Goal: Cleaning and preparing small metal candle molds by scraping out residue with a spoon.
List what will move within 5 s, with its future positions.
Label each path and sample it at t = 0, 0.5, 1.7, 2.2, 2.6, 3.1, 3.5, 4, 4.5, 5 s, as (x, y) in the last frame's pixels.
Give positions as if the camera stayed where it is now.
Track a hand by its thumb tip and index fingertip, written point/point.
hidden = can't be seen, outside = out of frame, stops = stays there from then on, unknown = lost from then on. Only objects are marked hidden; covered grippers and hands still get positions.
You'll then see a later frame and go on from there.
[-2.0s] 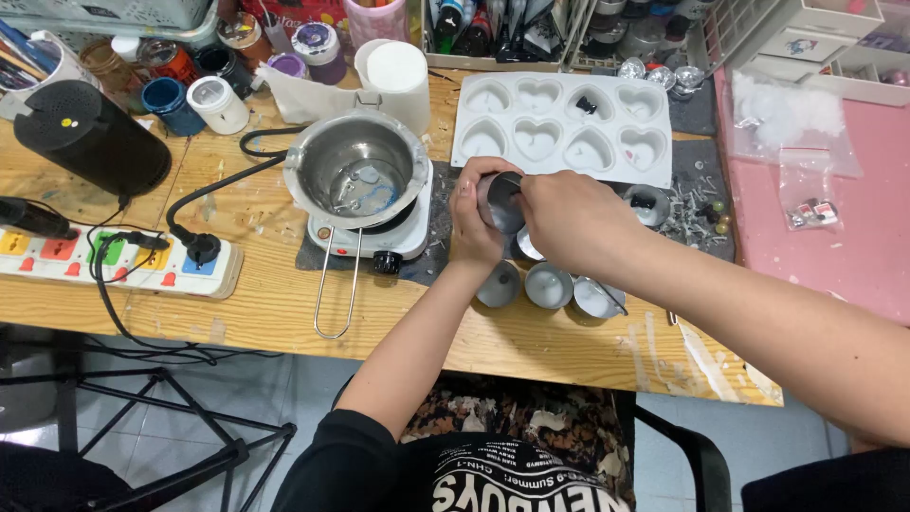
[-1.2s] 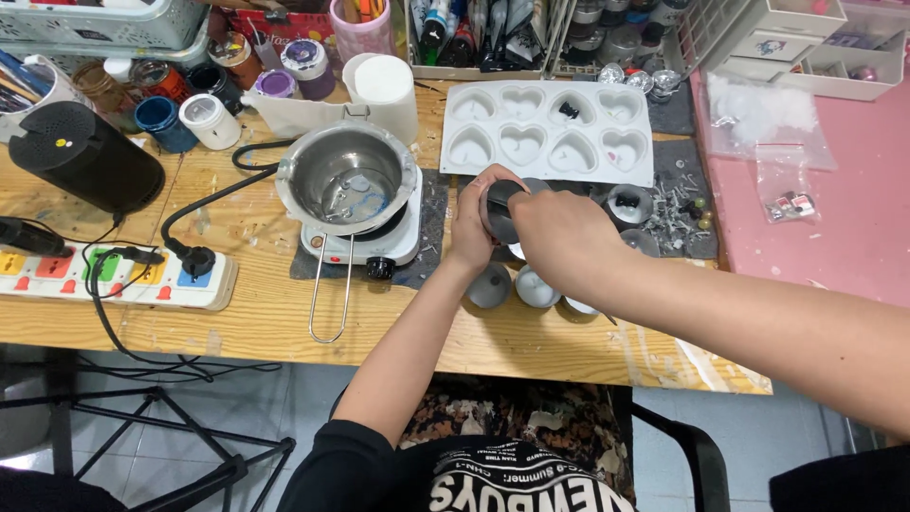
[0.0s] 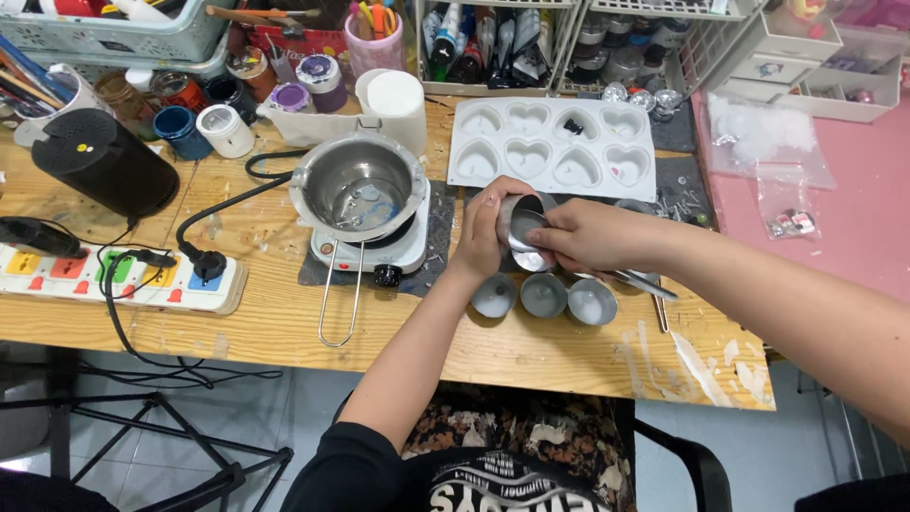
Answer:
small metal candle mold cup: (523, 223) (508, 221) (526, 222) hidden hidden hidden (508, 209) (532, 208) (520, 201) (512, 219)
metal spoon: (603, 265) (544, 232) (599, 269) (456, 174) (415, 154) (403, 145) (451, 136) (559, 195) (530, 201) (524, 216)
left hand: (493, 194)/(527, 200) (468, 187)/(518, 196) (502, 201)/(534, 202) (486, 201)/(503, 209) (497, 195)/(512, 215) (498, 197)/(516, 206) (477, 182)/(510, 176) (499, 187)/(537, 179) (490, 186)/(526, 186) (483, 196)/(516, 202)
right hand: (530, 236)/(557, 265) (564, 239)/(577, 237) (526, 239)/(549, 268) (434, 172)/(464, 193) (391, 187)/(441, 157) (384, 186)/(451, 156) (445, 135)/(472, 125) (560, 205)/(583, 209) (555, 217)/(562, 215) (531, 224)/(549, 233)

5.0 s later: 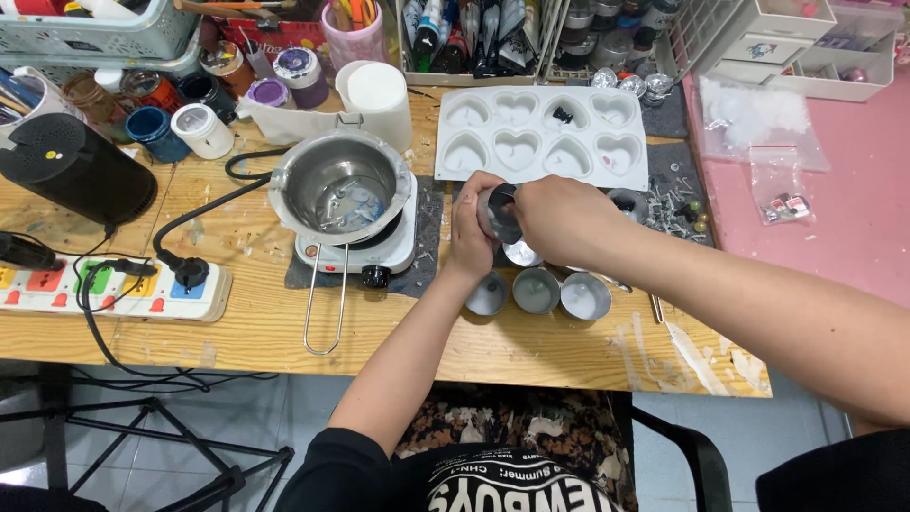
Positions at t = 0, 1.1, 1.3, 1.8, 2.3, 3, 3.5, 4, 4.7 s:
small metal candle mold cup: (499, 212) (508, 236) (516, 212) (510, 202) (516, 197) (506, 210) (511, 226) stops
metal spoon: (512, 209) (513, 234) (530, 218) (525, 214) (528, 189) (516, 214) (521, 220) (595, 275) (588, 281)
left hand: (468, 189)/(503, 194) (503, 197)/(536, 218) (490, 193)/(522, 189) (477, 184)/(516, 168) (480, 191)/(514, 167) (477, 188)/(510, 187) (489, 190)/(520, 210) (499, 196)/(528, 209) (489, 200)/(530, 207)
right hand: (519, 217)/(538, 226) (547, 249)/(550, 242) (563, 232)/(562, 224) (570, 216)/(573, 208) (564, 212)/(568, 201) (559, 204)/(564, 202) (544, 237)/(549, 240) (520, 237)/(544, 263) (520, 240)/(536, 270)

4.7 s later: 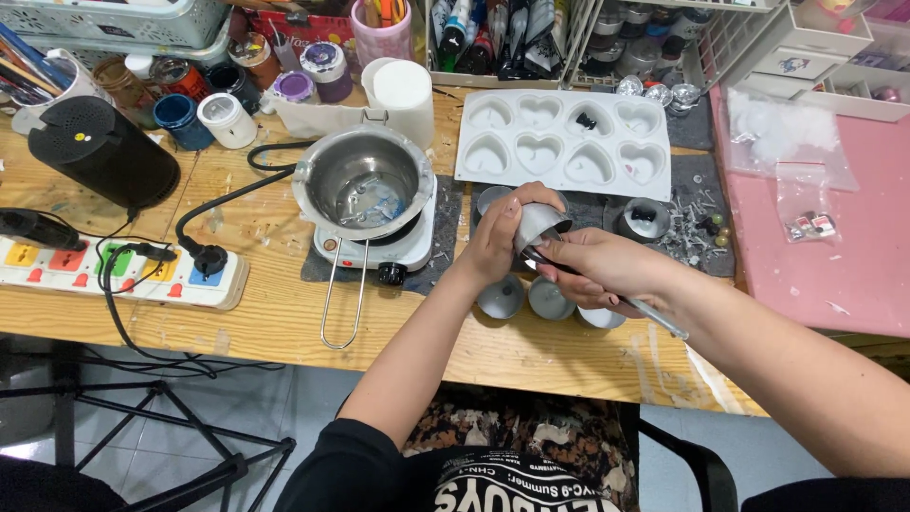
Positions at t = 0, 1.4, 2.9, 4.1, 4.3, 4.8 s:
small metal candle mold cup: (539, 229) (526, 222) (510, 205) (506, 206) (511, 208) (520, 220)
metal spoon: (609, 290) (599, 283) (423, 142) (515, 205) (518, 207) (520, 215)
left hand: (514, 203)/(553, 211) (507, 196)/(526, 207) (483, 171)/(504, 206) (477, 185)/(518, 187) (482, 180)/(523, 189) (506, 186)/(530, 201)
right hand: (541, 245)/(556, 276) (536, 258)/(563, 266) (411, 144)/(455, 146) (532, 218)/(550, 226) (550, 229)/(553, 230) (553, 244)/(555, 244)

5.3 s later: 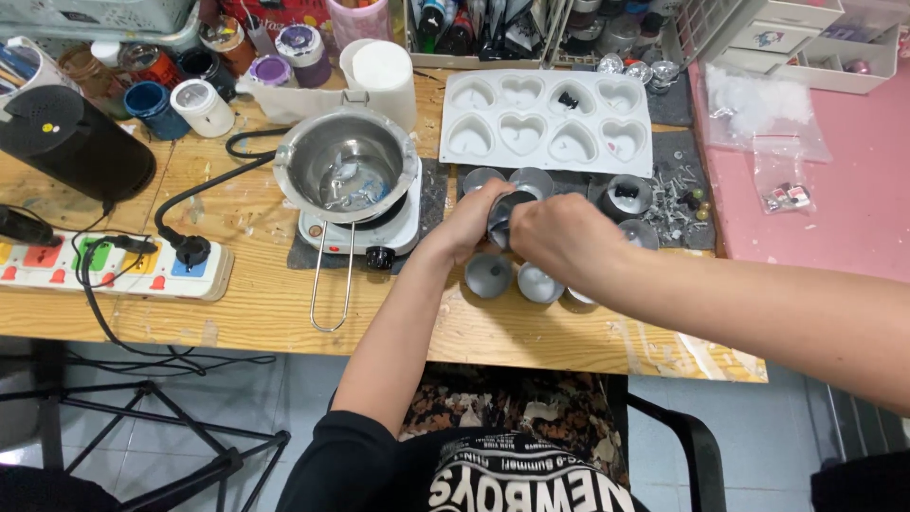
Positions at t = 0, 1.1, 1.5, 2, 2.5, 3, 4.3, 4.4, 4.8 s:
small metal candle mold cup: (506, 219) (523, 205) (524, 203) (524, 197) (518, 191) hidden (517, 198) stops
metal spoon: (508, 223) (590, 255) (601, 254) (598, 254) (590, 251) (559, 206) (568, 156) (571, 181) (536, 180)
left hand: (508, 182)/(520, 203) (504, 175)/(530, 189) (506, 181)/(535, 189) (498, 185)/(533, 174) (486, 174)/(519, 174) (477, 174)/(512, 201) (485, 168)/(523, 167) (483, 166)/(528, 165) (475, 173)/(519, 178)
right hand: (546, 235)/(550, 234) (521, 223)/(548, 254) (530, 218)/(547, 248) (538, 209)/(544, 236) (529, 202)/(541, 235) (497, 169)/(515, 212) (563, 161)/(588, 168) (574, 189)/(600, 193) (569, 199)/(571, 205)

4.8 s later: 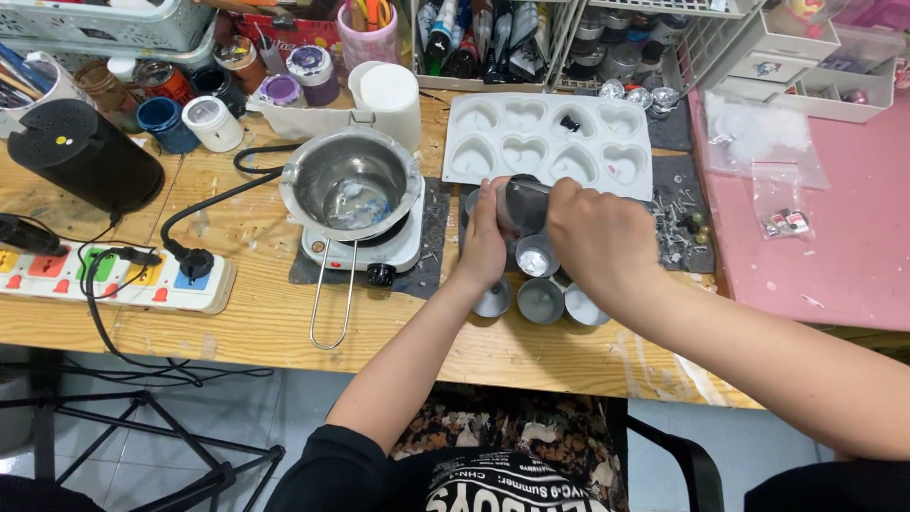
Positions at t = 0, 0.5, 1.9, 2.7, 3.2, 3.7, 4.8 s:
small metal candle mold cup: (522, 205) (511, 207) (522, 196) (526, 209) (529, 202) (499, 196) hidden
metal spoon: (545, 192) (525, 209) (535, 201) (598, 261) (603, 252) (573, 214) (390, 153)
left hand: (484, 184)/(527, 189) (485, 187)/(524, 191) (492, 175)/(529, 185) (496, 186)/(535, 194) (504, 191)/(533, 178) (468, 177)/(505, 214) (496, 186)/(517, 223)
right hand: (577, 212)/(579, 217) (557, 219)/(561, 215) (579, 208)/(583, 201) (525, 223)/(554, 259) (535, 208)/(548, 242) (505, 173)/(528, 218) (393, 165)/(417, 149)

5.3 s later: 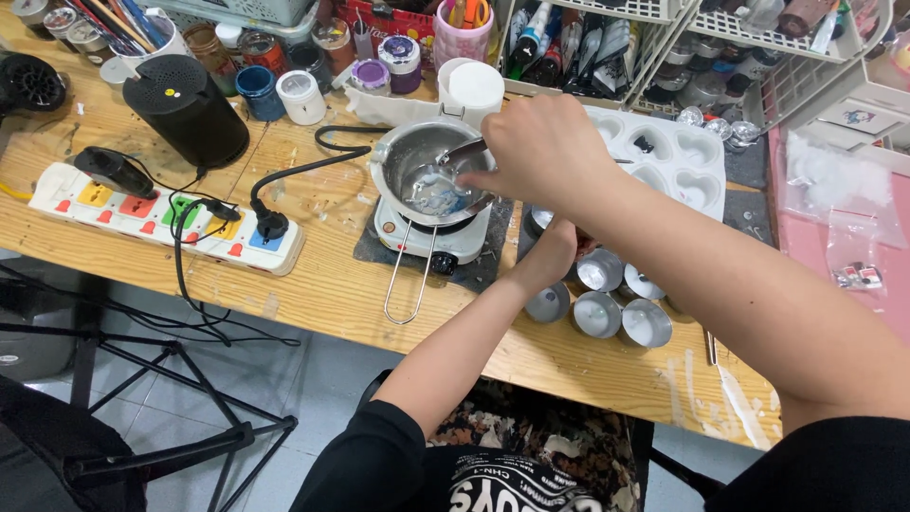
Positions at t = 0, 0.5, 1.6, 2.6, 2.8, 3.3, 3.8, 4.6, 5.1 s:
small metal candle mold cup: hidden (589, 222) (592, 227) (596, 238) (607, 242) (618, 229) (605, 226) stops
metal spoon: (479, 146) (610, 112) (606, 222) (611, 239) (613, 246) (672, 296) (577, 164) (497, 141) (499, 134)
left hand: (577, 201)/(587, 232) (568, 188)/(608, 205) (570, 202)/(602, 207) (593, 202)/(624, 222) (599, 204)/(628, 226) (599, 202)/(624, 213) (578, 195)/(604, 197) stops
right hand: (466, 188)/(524, 157) (601, 130)/(607, 136) (629, 251)/(632, 253) (656, 250)/(664, 253) (657, 260)/(661, 261) (608, 251)/(628, 286) (575, 143)/(596, 198) (480, 180)/(520, 150) (472, 183)/(527, 153)

